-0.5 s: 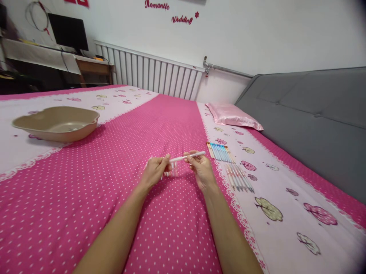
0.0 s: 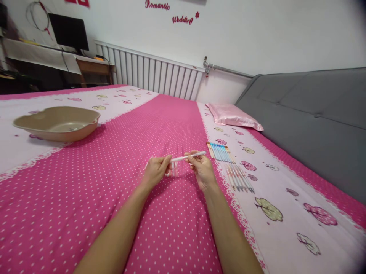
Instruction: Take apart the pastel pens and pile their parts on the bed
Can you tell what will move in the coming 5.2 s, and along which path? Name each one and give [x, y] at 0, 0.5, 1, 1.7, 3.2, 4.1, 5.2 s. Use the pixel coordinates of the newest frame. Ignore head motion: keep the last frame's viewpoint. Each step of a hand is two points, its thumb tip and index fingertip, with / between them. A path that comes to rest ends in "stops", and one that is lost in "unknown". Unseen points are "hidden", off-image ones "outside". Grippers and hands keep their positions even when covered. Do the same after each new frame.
white pastel pen: [188, 156] [188, 156] [199, 152] [183, 156] hidden hidden hidden
left hand: [172, 156]/[172, 169] [175, 160]/[174, 161] [168, 153]/[167, 165] [147, 158]/[145, 161] [179, 169]/[175, 163] [175, 162]/[173, 163] [176, 164]/[172, 158]
right hand: [188, 156]/[191, 153] [188, 156]/[191, 153] [202, 148]/[197, 153] [177, 159]/[174, 164] [182, 157]/[184, 158] [185, 157]/[185, 155] [186, 156]/[187, 153]

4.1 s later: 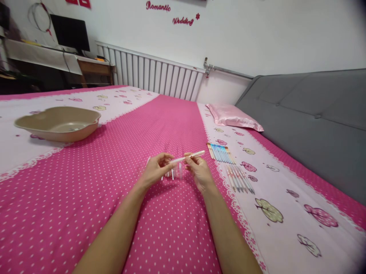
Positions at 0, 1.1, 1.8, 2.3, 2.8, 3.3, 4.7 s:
pale peach pen: [188, 158] [187, 156] [188, 156] [194, 154] [200, 152] hidden hidden
white pen refill: hidden hidden hidden [179, 159] [183, 158] [179, 174] [179, 174]
left hand: [176, 163]/[173, 163] [177, 164]/[173, 159] [175, 160]/[173, 164] [170, 154]/[169, 170] [154, 152]/[153, 162] [158, 159]/[152, 163] outside/[112, 227]
right hand: [185, 157]/[185, 155] [186, 156]/[187, 154] [185, 157]/[186, 154] [195, 151]/[191, 152] [195, 152]/[192, 156] unknown

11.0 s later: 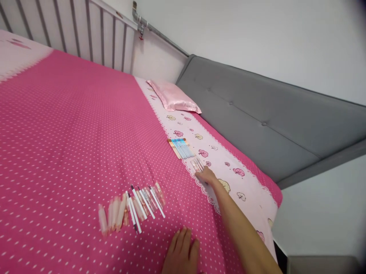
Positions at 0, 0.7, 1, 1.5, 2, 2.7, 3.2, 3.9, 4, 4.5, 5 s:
bunch of pastel pens: [198, 165] [197, 223] [183, 220] [182, 217] [186, 223] stops
pale pink pen: hidden hidden hidden hidden [155, 225] [161, 224] [163, 218] [157, 215] stops
left hand: [198, 270]/[197, 241] [192, 260]/[196, 256] [176, 227]/[176, 227] [174, 227]/[175, 225] [157, 213]/[162, 204] [169, 224]/[170, 218] [174, 222]/[169, 216] [168, 219]/[165, 209] stops
right hand: [195, 174]/[202, 169] [192, 221]/[192, 222] [186, 221]/[183, 219] [191, 214]/[187, 210] [159, 227]/[145, 231] [170, 241]/[156, 240] [167, 238]/[159, 229] [167, 239]/[159, 240] [164, 241]/[161, 236] [170, 237]/[159, 239] [172, 236]/[159, 239]

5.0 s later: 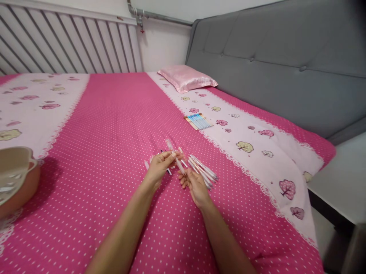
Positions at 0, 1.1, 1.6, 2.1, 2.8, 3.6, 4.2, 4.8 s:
pale pink pen: [176, 157] [177, 159] [178, 160] [177, 159] [179, 167] [176, 168] hidden hidden
translucent pink pen cap: hidden hidden hidden hidden [162, 147] [123, 148] hidden hidden
left hand: [180, 154]/[180, 154] [182, 155]/[182, 156] [182, 156]/[181, 157] [181, 155]/[181, 156] [171, 157]/[168, 160] [130, 151]/[126, 160] [157, 151]/[153, 162] [164, 155]/[163, 152]
right hand: [187, 169]/[180, 174] [184, 172]/[181, 171] [182, 175]/[186, 172] [184, 172]/[182, 174] [182, 174]/[183, 174] [177, 171]/[176, 166] [197, 171]/[197, 166] [209, 174]/[209, 170]

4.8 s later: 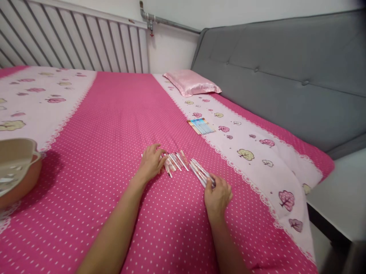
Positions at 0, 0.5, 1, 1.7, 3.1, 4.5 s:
pale lilac pen: hidden hidden [187, 162] [181, 161] [182, 161] [180, 163]
left hand: [167, 156]/[166, 153] [170, 153]/[172, 152] [195, 162]/[196, 163] [186, 157]/[187, 162] [189, 160]/[189, 167] [182, 156]/[184, 162]
right hand: [210, 179]/[210, 175] [216, 177]/[212, 174] [195, 172]/[188, 170] [189, 174]/[183, 173] [183, 177]/[180, 174] [189, 172]/[181, 175]

